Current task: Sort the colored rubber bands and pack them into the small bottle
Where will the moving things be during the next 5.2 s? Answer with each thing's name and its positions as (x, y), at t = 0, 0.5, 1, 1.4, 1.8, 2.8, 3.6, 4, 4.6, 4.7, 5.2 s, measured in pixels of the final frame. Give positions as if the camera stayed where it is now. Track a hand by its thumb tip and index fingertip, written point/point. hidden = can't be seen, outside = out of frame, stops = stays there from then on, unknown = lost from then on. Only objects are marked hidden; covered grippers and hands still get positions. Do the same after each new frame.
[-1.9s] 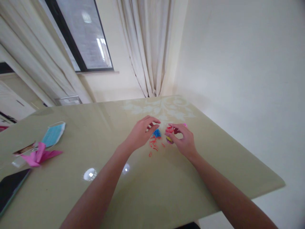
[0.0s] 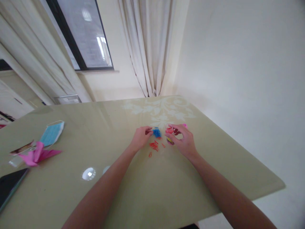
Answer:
bunch of red rubber bands: (154, 146) (156, 145) (156, 146) (158, 146) (159, 146) (155, 148) (160, 127) (164, 132) (164, 136) stops
left hand: (153, 132)/(155, 131) (156, 141)/(159, 141) (156, 143)/(160, 143) (163, 147)/(164, 147) (158, 148)/(162, 151) (151, 154)/(157, 151) (163, 128)/(162, 127) (163, 131)/(166, 132) (158, 133)/(164, 139) stops
right hand: (166, 133)/(168, 127) (166, 133)/(168, 126) (166, 133)/(168, 127) (167, 132)/(170, 126) (168, 131)/(170, 125) (167, 133)/(169, 126) (162, 139)/(163, 131) (162, 138)/(163, 132) stops

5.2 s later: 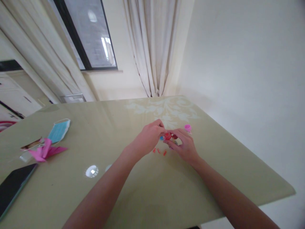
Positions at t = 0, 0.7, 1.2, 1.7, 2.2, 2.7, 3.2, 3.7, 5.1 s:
small bunch of red rubber bands: (160, 151) (160, 151) (160, 151) (160, 151) (160, 151) (160, 151) (160, 149) (164, 151) (168, 135)
left hand: (163, 132)/(167, 139) (163, 132)/(165, 135) (164, 130)/(167, 133) (164, 130)/(169, 135) (165, 133)/(169, 136) (153, 148)/(157, 142) (158, 153)/(163, 148) (162, 156)/(167, 152) (165, 132)/(167, 137)
right hand: (165, 140)/(166, 134) (164, 142)/(166, 134) (165, 140)/(166, 133) (165, 140)/(166, 132) (167, 138)/(167, 132) (173, 131)/(174, 125) (172, 131)/(173, 125) (171, 132)/(173, 126) (166, 138)/(168, 133)

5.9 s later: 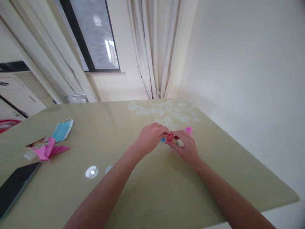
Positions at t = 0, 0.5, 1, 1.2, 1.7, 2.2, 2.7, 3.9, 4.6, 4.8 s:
small clear bottle: (173, 139) (173, 138) (173, 139) (171, 140) (170, 140) (170, 141) (169, 141) (138, 141) (140, 144) (139, 144)
bunch of blue rubber bands: (163, 139) (163, 139) (163, 139) (163, 139) (163, 139) (163, 139) (163, 139) (161, 135) (156, 135) (158, 135)
left hand: (167, 134)/(169, 137) (163, 130)/(166, 130) (168, 132)/(172, 131) (166, 133)/(172, 134) (163, 132)/(171, 133) (162, 133)/(172, 133) (165, 134)/(172, 136) (141, 145)/(139, 138) stops
right hand: (167, 141)/(169, 135) (171, 136)/(172, 130) (171, 136)/(172, 129) (170, 137)/(171, 131) (169, 138)/(170, 132) (169, 139)/(169, 132) (168, 139)/(169, 133) (162, 135)/(158, 133) (156, 132)/(155, 131) (158, 132)/(157, 132)

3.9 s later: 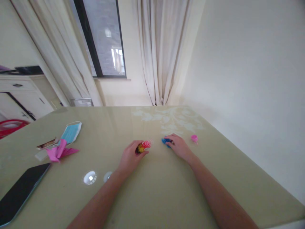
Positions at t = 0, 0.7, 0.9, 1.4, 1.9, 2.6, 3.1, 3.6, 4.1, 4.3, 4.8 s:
small clear bottle: (144, 146) (146, 149) (144, 150) (146, 151) stops
bunch of blue rubber bands: (166, 142) (163, 141) (164, 142) (163, 142) (157, 143) (156, 146) (156, 145) (157, 146) (163, 143) stops
right hand: (167, 142)/(163, 139) (162, 139)/(161, 137) (164, 139)/(162, 138) (161, 139)/(161, 137) (156, 143)/(156, 142) (158, 145)/(153, 146) (158, 144)/(159, 141) (158, 144)/(159, 143) (161, 146)/(156, 138) (165, 141)/(160, 136) (167, 138)/(163, 134)

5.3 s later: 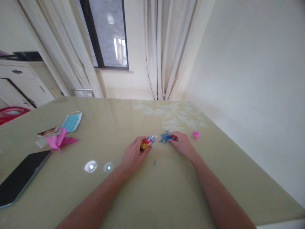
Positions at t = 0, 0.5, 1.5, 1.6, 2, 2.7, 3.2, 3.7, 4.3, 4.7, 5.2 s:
bunch of blue rubber bands: (165, 137) (166, 137) (157, 143) (157, 142) (155, 142) (156, 141) (157, 142) (160, 140) (164, 139) stops
right hand: (168, 140)/(167, 137) (170, 134)/(169, 135) (158, 142)/(158, 143) (158, 142)/(157, 143) (157, 140)/(158, 142) (158, 139)/(156, 139) (160, 136)/(160, 136) (159, 139)/(157, 140) (165, 135)/(157, 140) (170, 131)/(166, 134) (163, 139)/(161, 137)

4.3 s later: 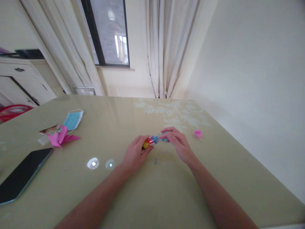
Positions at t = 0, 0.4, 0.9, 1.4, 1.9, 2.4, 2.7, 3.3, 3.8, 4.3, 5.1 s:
bunch of blue rubber bands: (165, 139) (165, 139) (167, 137) (169, 136) (162, 137) (159, 140) (157, 138) (156, 140) (156, 141) (153, 140) (153, 141)
right hand: (167, 134)/(159, 138) (171, 130)/(168, 132) (164, 138)/(162, 136) (168, 133)/(165, 134) (161, 137)/(160, 137) (159, 139)/(161, 139) (160, 138)/(158, 138) (158, 139)/(160, 138) (159, 139)/(162, 139) (158, 144)/(158, 135) (159, 143)/(158, 130)

